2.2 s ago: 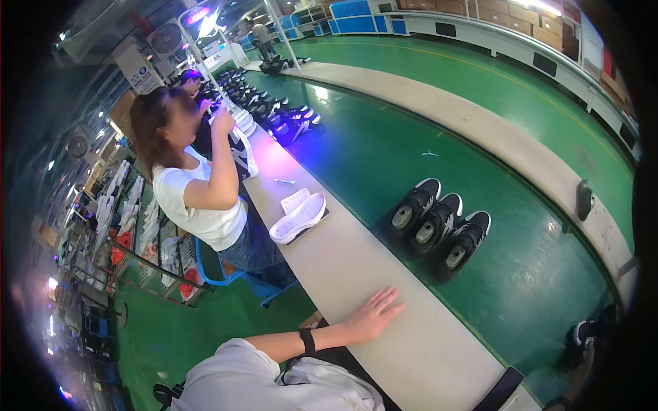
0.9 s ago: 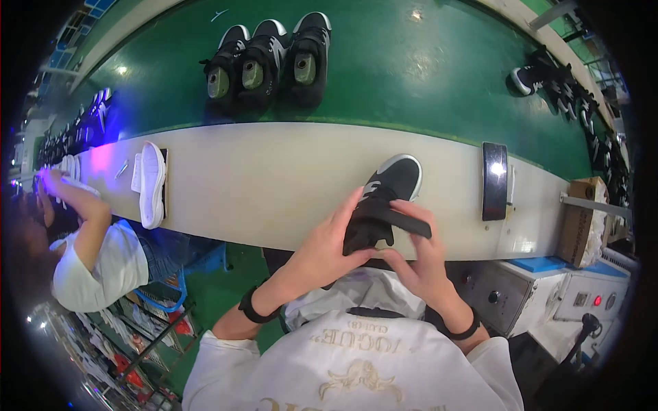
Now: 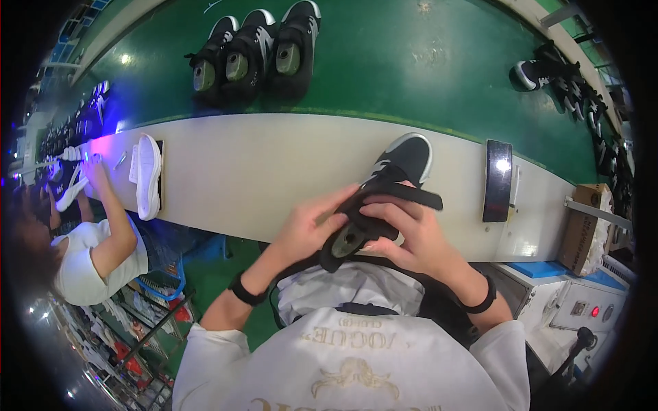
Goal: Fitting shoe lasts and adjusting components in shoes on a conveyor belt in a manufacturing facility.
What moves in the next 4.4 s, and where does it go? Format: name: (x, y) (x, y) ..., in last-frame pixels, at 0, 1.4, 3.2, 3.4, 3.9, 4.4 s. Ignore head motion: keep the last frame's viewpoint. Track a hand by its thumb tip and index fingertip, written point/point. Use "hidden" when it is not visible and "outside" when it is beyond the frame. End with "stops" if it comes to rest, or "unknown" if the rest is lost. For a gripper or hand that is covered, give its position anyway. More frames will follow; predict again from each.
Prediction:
black and silver strap sneaker: (378, 200) (383, 186) (288, 58) stops
black and silver strap sneaker: (541, 74) (541, 74) (432, 107) (388, 202) (402, 192) (400, 202)
left hand: (343, 214)/(354, 184) (348, 181)/(340, 159) (315, 187)/(306, 147) (348, 236)/(342, 184) (368, 247)/(371, 200) (354, 220)/(367, 180)
right hand: (362, 252)/(368, 205) (373, 167)/(368, 156) (447, 138)/(442, 98) (402, 211)/(373, 176) (352, 221)/(352, 205) (388, 217)/(378, 188)

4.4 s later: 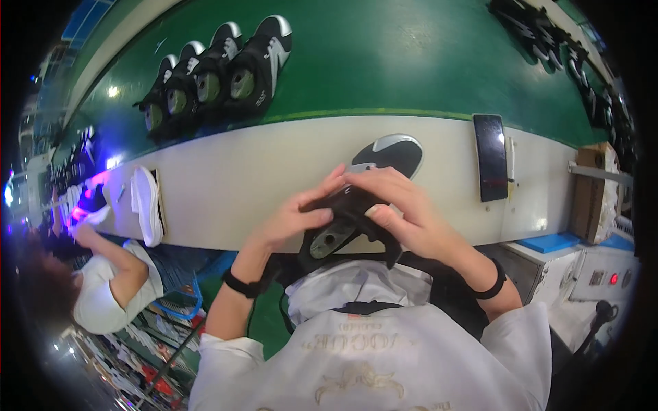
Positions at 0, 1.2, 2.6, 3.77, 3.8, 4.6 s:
black and silver strap sneaker: (257, 68) (257, 68) (257, 68) (257, 68) (257, 68) (238, 72)
black and silver strap sneaker: (360, 200) (317, 188) (321, 209) (334, 211) stops
left hand: (338, 220)/(348, 176) (352, 221)/(348, 200) (352, 251)/(362, 227) (187, 66)/(194, 60) (186, 67)/(194, 61) (215, 65)/(219, 55)
right hand: (365, 214)/(353, 185) (386, 222)/(358, 194) (390, 196)/(385, 191) (394, 206)/(387, 204) stops

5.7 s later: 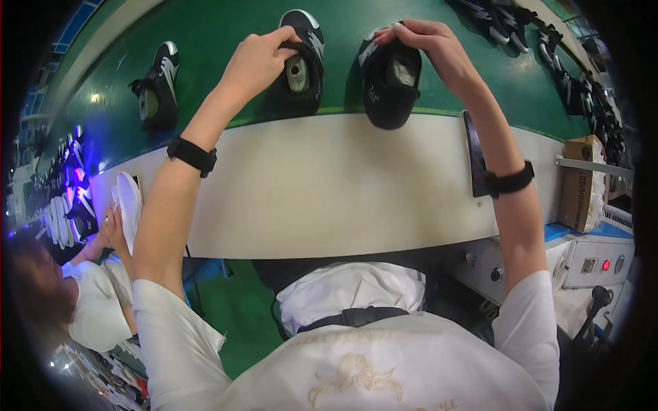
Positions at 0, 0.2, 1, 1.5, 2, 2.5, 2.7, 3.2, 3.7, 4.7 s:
black and silver strap sneaker: (299, 62) (305, 56) (292, 58) (255, 56) stops
black and silver strap sneaker: (389, 77) (389, 47) (369, 49) (342, 40) stops
black and silver strap sneaker: (485, 16) (485, 16) (485, 16) (485, 16) (485, 16) (485, 16) (485, 16) outside outside (343, 215)
left hand: (291, 49)/(294, 40) (294, 45)/(297, 38) (291, 46)/(295, 38) (302, 147)/(280, 105) (296, 208)/(275, 175) (224, 152)/(214, 131) (267, 209)/(249, 175) (264, 217)/(251, 183) (275, 210)/(261, 176) (323, 172)/(329, 154)
right hand: (396, 27)/(383, 42) (391, 23)/(384, 36) (374, 21)/(375, 33) (412, 67)/(409, 44) (483, 71)/(482, 58) (507, 89)/(508, 75) (479, 69)/(486, 53) (449, 23)/(475, 15) (436, 17)/(458, 24) (403, 217)/(369, 182)

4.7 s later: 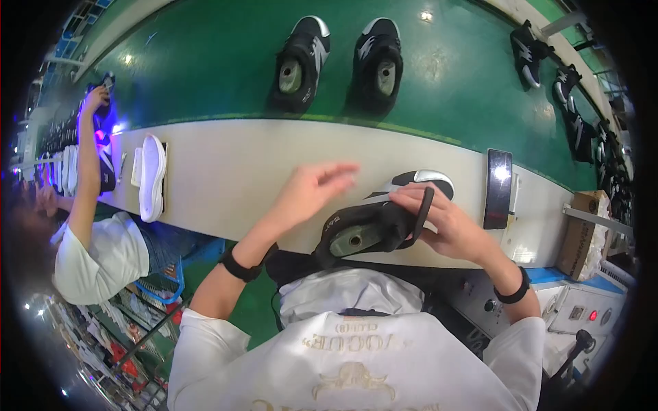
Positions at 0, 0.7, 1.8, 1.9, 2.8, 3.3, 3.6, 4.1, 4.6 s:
black and silver strap sneaker: (377, 65) (251, 26) (231, 61) stops
black and silver strap sneaker: (382, 219) (380, 233) (363, 242) (374, 240) (228, 299) (259, 285) (354, 246) (398, 114) (355, 38)
black and silver strap sneaker: (528, 53) (528, 53) (528, 53) (528, 53) (528, 53) (528, 53) (528, 53) (528, 53) (507, 38)
left hand: (351, 179)/(358, 163) (253, 25)/(258, 26) (376, 194)/(372, 190) (372, 220)/(371, 214) (397, 251)/(395, 233) (395, 242)/(393, 228) (396, 245)/(399, 231) (364, 140)/(352, 122) (361, 68)/(346, 48)
right hand: (416, 234)/(394, 196) (417, 238)/(395, 201) (421, 242)/(398, 210) (418, 246)/(399, 210) (421, 236)/(411, 207) (417, 198)/(420, 194) (389, 194)/(398, 192) (484, 93)/(494, 86) (496, 57)/(509, 56)

